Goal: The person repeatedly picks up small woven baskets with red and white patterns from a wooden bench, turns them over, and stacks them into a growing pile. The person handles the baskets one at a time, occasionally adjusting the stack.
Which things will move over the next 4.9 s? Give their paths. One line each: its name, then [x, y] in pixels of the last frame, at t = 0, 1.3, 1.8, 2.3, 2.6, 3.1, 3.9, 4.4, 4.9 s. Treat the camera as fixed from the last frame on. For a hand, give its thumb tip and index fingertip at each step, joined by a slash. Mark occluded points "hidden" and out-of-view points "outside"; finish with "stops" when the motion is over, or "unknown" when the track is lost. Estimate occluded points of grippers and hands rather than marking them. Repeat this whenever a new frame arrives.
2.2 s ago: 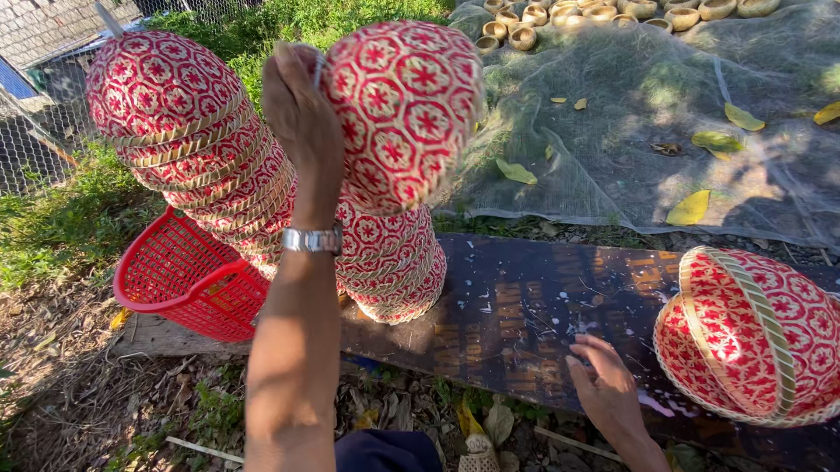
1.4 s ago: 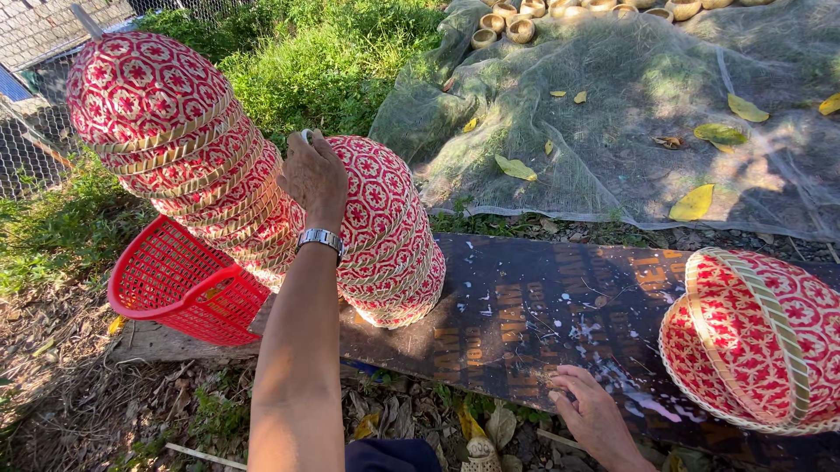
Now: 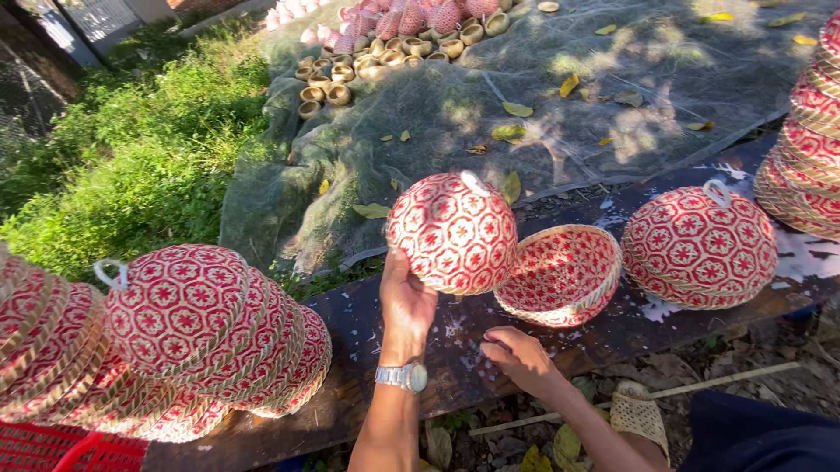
red and white woven basket: [453, 233] [425, 311] [396, 344] [399, 354] [405, 356] [394, 334] [126, 266] [151, 305] [152, 304]
left hand: [399, 253]/[406, 233] [372, 327]/[360, 302] [350, 356]/[362, 320] [343, 365]/[360, 324] [339, 364]/[358, 323] [318, 343]/[336, 299] [38, 220]/[18, 216] [115, 248]/[54, 259] [158, 267]/[70, 246]
right hand: [489, 344]/[488, 331] [463, 321]/[446, 313] [394, 386]/[382, 342] [403, 384]/[369, 348] [406, 386]/[367, 346] [393, 377]/[361, 340] [462, 354]/[463, 341] [450, 361]/[453, 348] [458, 361]/[459, 347]

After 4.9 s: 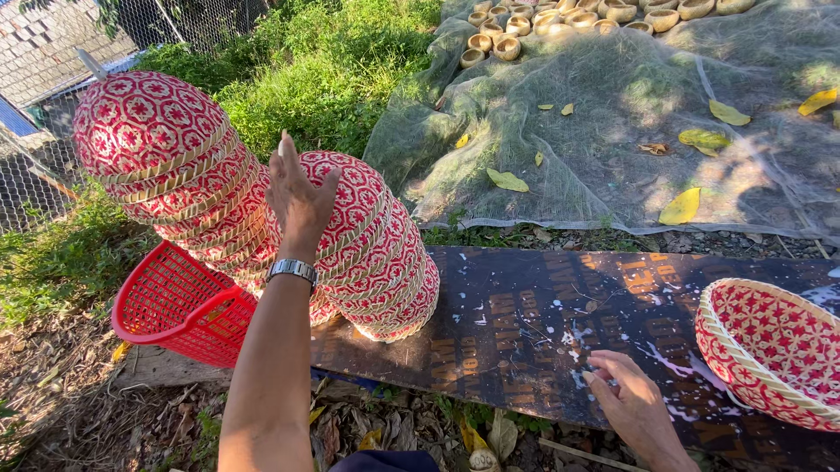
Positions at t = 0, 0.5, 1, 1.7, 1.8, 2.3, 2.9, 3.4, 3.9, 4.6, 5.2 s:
red and white woven basket: [772, 351] [772, 351] [714, 327] [579, 299] [583, 302] [621, 303] [599, 351] [598, 351] [594, 350] [586, 291] [586, 327]
left hand: [339, 172]/[283, 129] [350, 174]/[295, 135] [619, 381]/[654, 317] [503, 288]/[528, 275] [501, 290]/[527, 276] [517, 292]/[519, 280] [538, 334]/[545, 298] [539, 339]/[550, 298] [538, 336]/[544, 299] [520, 292]/[504, 266] [562, 324]/[547, 302]
right hand: [587, 378]/[590, 363] [687, 346]/[713, 318] [711, 386]/[690, 360] [676, 347]/[687, 318] [689, 340]/[705, 315] [608, 372]/[600, 360] [571, 369]/[568, 333] [562, 380]/[565, 333] [575, 385]/[568, 336] [596, 354]/[591, 339] [660, 338]/[632, 319]

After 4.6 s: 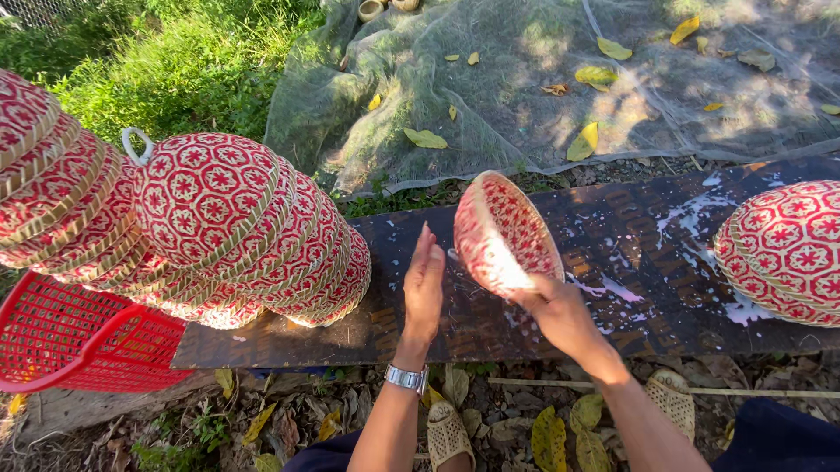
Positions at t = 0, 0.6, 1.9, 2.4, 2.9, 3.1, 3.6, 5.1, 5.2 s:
red and white woven basket: [507, 239] [509, 273] [163, 188] [205, 176] stops
red and white woven basket: [787, 249] [787, 249] [787, 249] [787, 249] [787, 249] [787, 249] [787, 249] [535, 257] [541, 260]
left hand: [443, 252]/[425, 229] [484, 276]/[466, 258] [46, 117]/[69, 135] [150, 127]/[108, 97] [175, 113]/[112, 69] [339, 152]/[320, 104] [543, 290]/[547, 267] [471, 268]/[496, 249] [473, 268]/[497, 248]
right hand: [521, 297]/[516, 283] [573, 271]/[548, 258] [515, 310]/[503, 311] [516, 314]/[505, 314] [533, 285]/[521, 278] [577, 220]/[569, 207] outside [779, 200]/[801, 185] [696, 215]/[704, 198]

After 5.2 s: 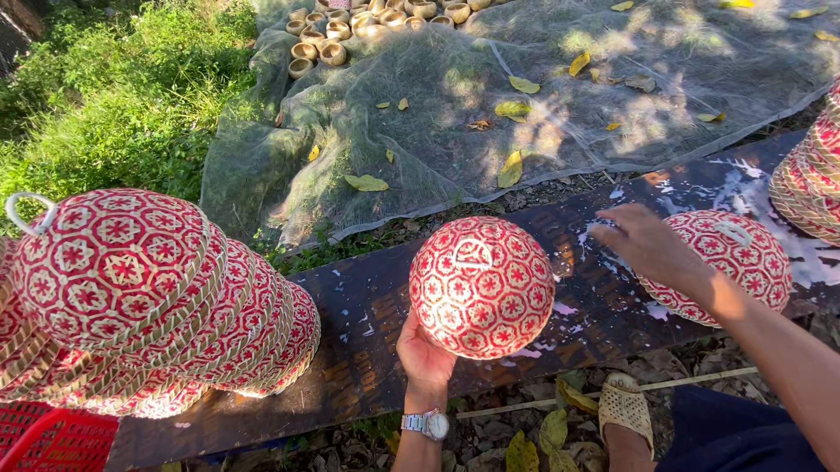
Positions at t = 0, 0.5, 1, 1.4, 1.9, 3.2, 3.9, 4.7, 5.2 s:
red and white woven basket: [482, 287] [469, 268] [466, 316] [467, 319] [469, 320] [453, 280] outside [121, 240] [145, 253]
left hand: [413, 309]/[432, 285] [374, 295]/[384, 289] [410, 308]/[400, 282] [408, 321]/[403, 291] [408, 325]/[406, 294] [386, 275]/[377, 257] outside outside [11, 179]/outside
right hand: [595, 231]/[602, 214] [498, 252]/[487, 259] [443, 365]/[436, 354] [454, 354]/[438, 316] [446, 359]/[438, 312] [487, 301]/[472, 271] [436, 356]/[432, 349] [437, 351]/[431, 347] [471, 293]/[464, 285]

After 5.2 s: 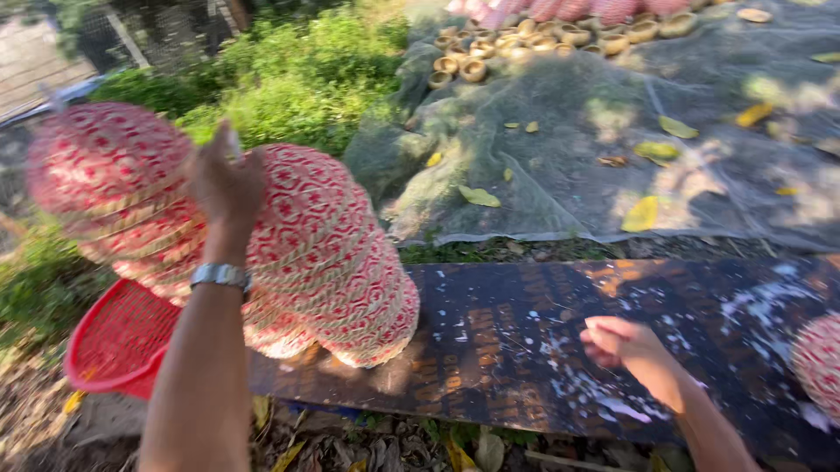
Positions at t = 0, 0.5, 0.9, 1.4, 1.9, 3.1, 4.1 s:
red and white woven basket: [820, 364] outside outside [753, 383] [713, 356] [651, 347] [235, 150]
left hand: [263, 139]/[220, 104] [434, 206]/[429, 163] [622, 321]/[624, 292] [666, 350]/[628, 302] [600, 301]/[610, 290] [552, 309]/[597, 317] [142, 45]/[134, 57]
right hand: [590, 332]/[582, 321] outside outside [650, 335]/[649, 343] [732, 309]/[731, 302] [615, 406]/[595, 342] [665, 377]/[655, 335]

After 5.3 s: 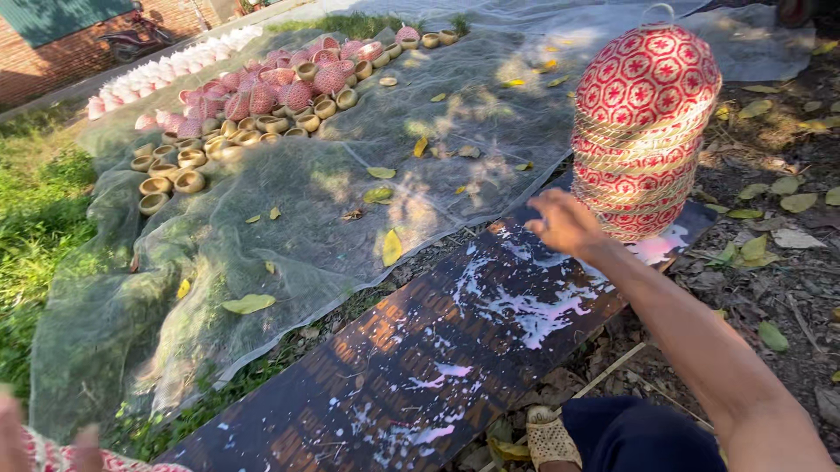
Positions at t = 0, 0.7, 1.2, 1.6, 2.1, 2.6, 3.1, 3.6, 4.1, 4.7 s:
red and white woven basket: [648, 79] [632, 80] [628, 86] [518, 129] [452, 267] [495, 288] [495, 288] [495, 288] [495, 288] hidden
nested red and white woven baskets: [640, 135] [640, 135] [628, 157] [520, 215] [416, 350] [355, 370] [369, 389] [381, 346] [415, 241] [500, 273]
red and white woven basket: hidden hidden hidden hidden [343, 370] [285, 417] [294, 418] [303, 419] [312, 421] [315, 406]
right hand: [528, 222]/[528, 197] [630, 41]/[660, 8] [642, 30]/[642, 28] [535, 56]/[538, 57] [484, 216]/[483, 219] [468, 255]/[464, 233] [392, 332]/[389, 324] [413, 274]/[413, 278] [477, 185]/[481, 191] [398, 339]/[389, 309]

